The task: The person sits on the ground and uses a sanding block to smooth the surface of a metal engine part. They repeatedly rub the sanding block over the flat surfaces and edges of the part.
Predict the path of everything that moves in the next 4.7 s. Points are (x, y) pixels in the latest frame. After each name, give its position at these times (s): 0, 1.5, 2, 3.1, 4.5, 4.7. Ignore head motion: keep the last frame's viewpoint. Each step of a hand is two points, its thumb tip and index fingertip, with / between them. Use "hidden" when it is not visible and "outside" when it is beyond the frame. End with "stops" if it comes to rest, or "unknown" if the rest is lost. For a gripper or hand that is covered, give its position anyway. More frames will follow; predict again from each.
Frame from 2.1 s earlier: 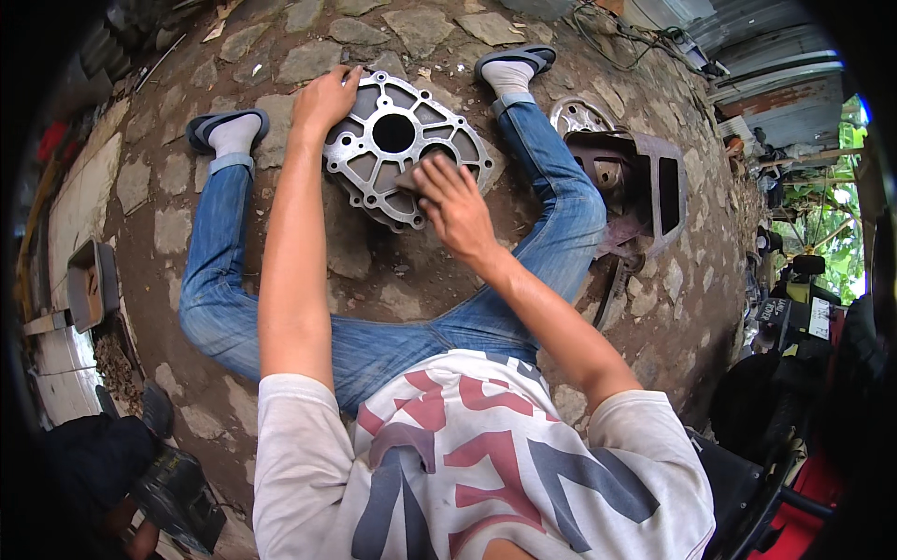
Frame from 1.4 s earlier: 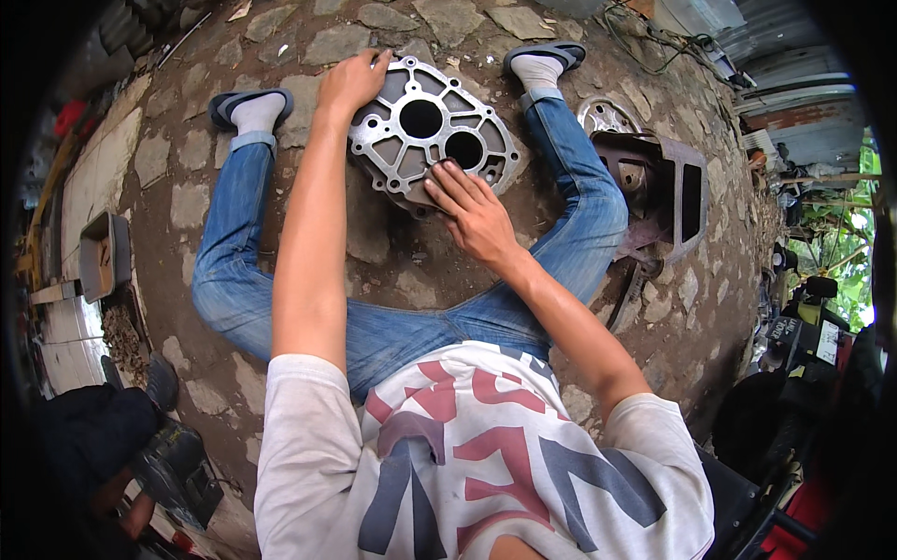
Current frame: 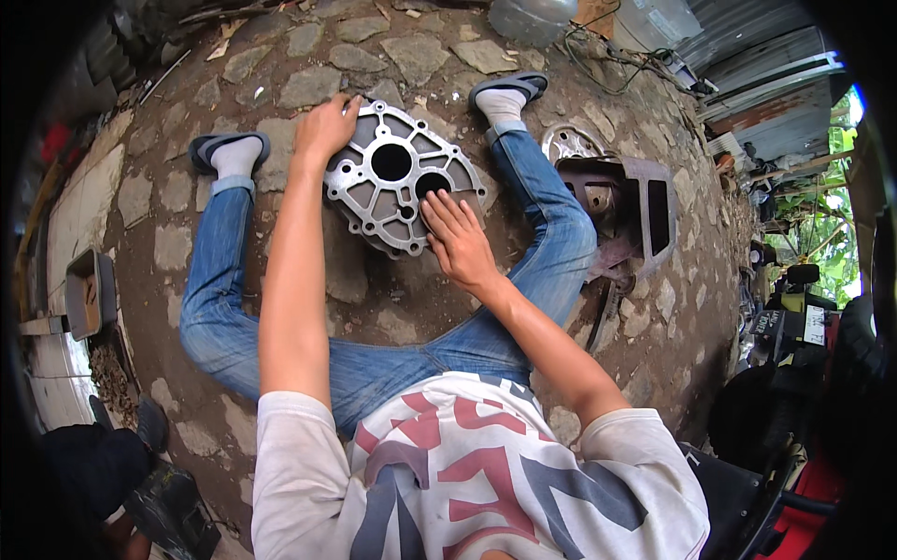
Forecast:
brown sanding pad: (451, 210) (426, 189) (388, 148) stops
right hand: (428, 230)/(424, 193) (408, 210)/(400, 176) (386, 164)/(377, 126) (381, 170)/(375, 146) (386, 181)/(371, 143) (389, 181)/(371, 143)

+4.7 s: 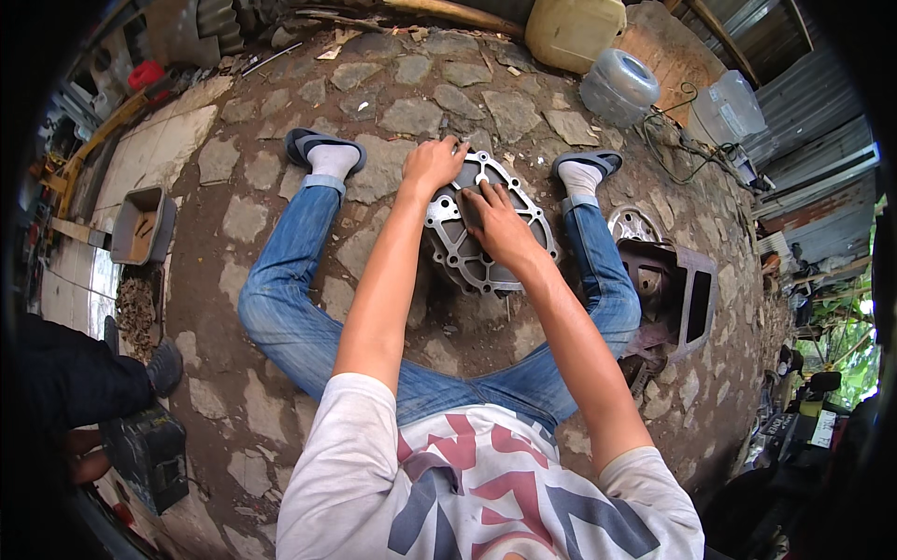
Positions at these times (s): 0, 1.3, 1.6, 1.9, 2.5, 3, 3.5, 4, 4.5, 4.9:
right hand: (472, 230)/(465, 191) (471, 224)/(467, 190) (467, 224)/(475, 193) (464, 225)/(488, 187) (466, 221)/(473, 189) (463, 217)/(472, 185) (469, 222)/(466, 190) (482, 231)/(471, 197) (473, 230)/(467, 196) (473, 238)/(465, 204)

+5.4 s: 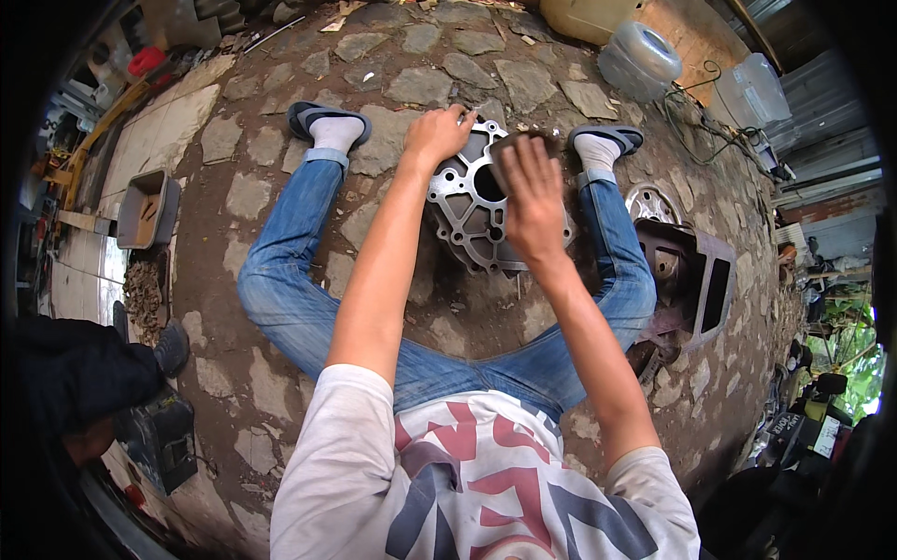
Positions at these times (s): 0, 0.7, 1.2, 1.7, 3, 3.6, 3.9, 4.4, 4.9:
brown sanding pad: (521, 154) (504, 192) (498, 181) (489, 177) (483, 180) (479, 177) (479, 174) (481, 173) (484, 182)
right hand: (506, 195)/(505, 152) (477, 213)/(502, 175) (463, 202)/(498, 155) (454, 205)/(492, 158) (489, 201)/(476, 175) (486, 191)/(477, 164) (489, 197)/(473, 173) (476, 191)/(480, 160) (450, 219)/(483, 169)

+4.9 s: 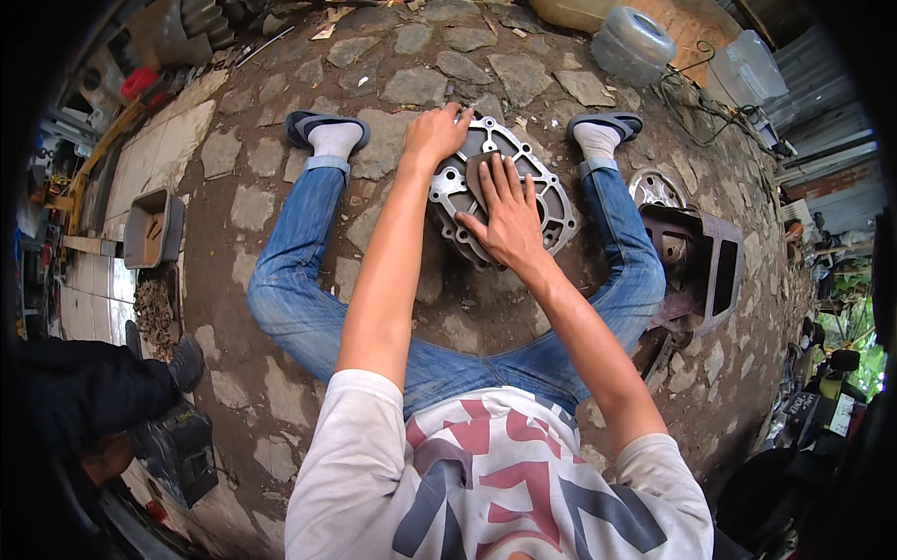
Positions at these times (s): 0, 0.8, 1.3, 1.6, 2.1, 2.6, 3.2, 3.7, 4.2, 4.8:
brown sanding pad: (485, 176) (495, 199) hidden hidden hidden (517, 194) (542, 143) (492, 171) (496, 165) (471, 164)
left hand: (469, 110)/(455, 109) (468, 108)/(454, 106) (468, 108)/(453, 105) (472, 107)/(457, 107) (474, 108)/(459, 109) (477, 106)/(464, 102) (470, 104)/(454, 100) (465, 104)/(448, 98) (468, 101)/(453, 99) (435, 94)/(418, 77)
right hand: (454, 216)/(483, 163) (489, 214)/(481, 178) (466, 181)/(479, 194) (469, 166)/(481, 186) (474, 151)/(484, 171) (502, 199)/(500, 186) (522, 138)/(527, 115) (452, 200)/(488, 150) (457, 189)/(496, 143) (451, 190)/(474, 147)

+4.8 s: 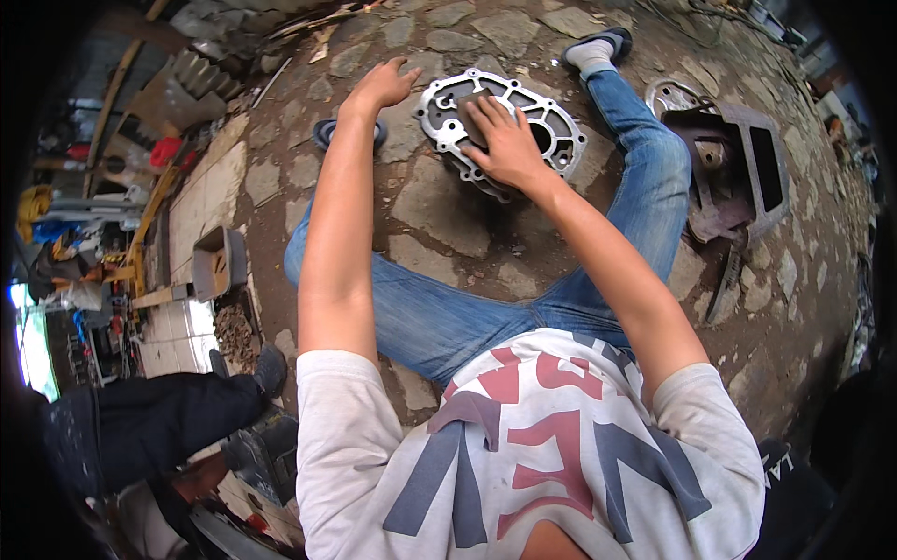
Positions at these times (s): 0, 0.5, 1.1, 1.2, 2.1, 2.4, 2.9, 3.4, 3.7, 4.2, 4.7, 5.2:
brown sanding pad: (479, 118) (494, 121) (517, 138) (517, 135) (525, 144) (496, 117) (512, 65) (497, 103) (495, 126) (471, 113) (482, 139) (448, 129)
silver metal engine casing: (500, 129) (500, 129) (502, 139) (502, 137) (513, 146) (494, 126) (512, 140) (512, 138) (508, 138) (508, 136) (512, 142) (488, 134)
left hand: (427, 68)/(410, 59) (392, 60)/(382, 39) (467, 95)/(477, 74) (469, 93)/(478, 71) (458, 85)/(447, 86) (435, 78)/(427, 82) (457, 89)/(442, 80) (452, 91)/(441, 82) (449, 88)/(443, 83) (455, 90)/(449, 85) (453, 83)/(451, 102) (409, 116)/(407, 90)
right hand: (468, 145)/(477, 102) (487, 141)/(492, 107) (545, 167)/(500, 129) (546, 167)/(501, 133) (564, 168)/(504, 145) (525, 138)/(480, 108) (515, 85)/(491, 73) (526, 116)/(486, 109) (523, 125)/(487, 122) (502, 120)/(457, 125) (510, 143)/(472, 147) (430, 97)/(416, 96)

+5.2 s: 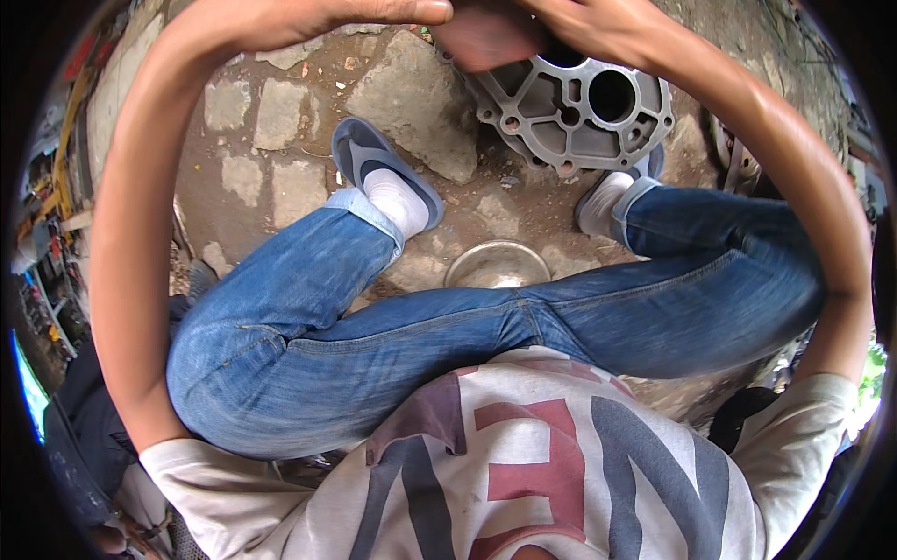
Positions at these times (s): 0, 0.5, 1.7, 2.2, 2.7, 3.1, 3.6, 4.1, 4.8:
brown sanding pad: (491, 34) (395, 90) (418, 145) (430, 177) (500, 157) (498, 27) outside outside (632, 3)
silver metal engine casing: (563, 73) (566, 69) (562, 65) (559, 62) (571, 60) (572, 59) (566, 59) (562, 56) (580, 59)
left hand: outside (413, 92)/(392, 107) (442, 147)/(443, 135) (430, 174)/(429, 157) (488, 171)/(485, 139) (479, 54)/(473, 19) outside outside outside
right hand: outside outside outside (553, 2)/outside outside (536, 13)/outside outside (614, 9)/(625, 26) (599, 40)/(617, 14)

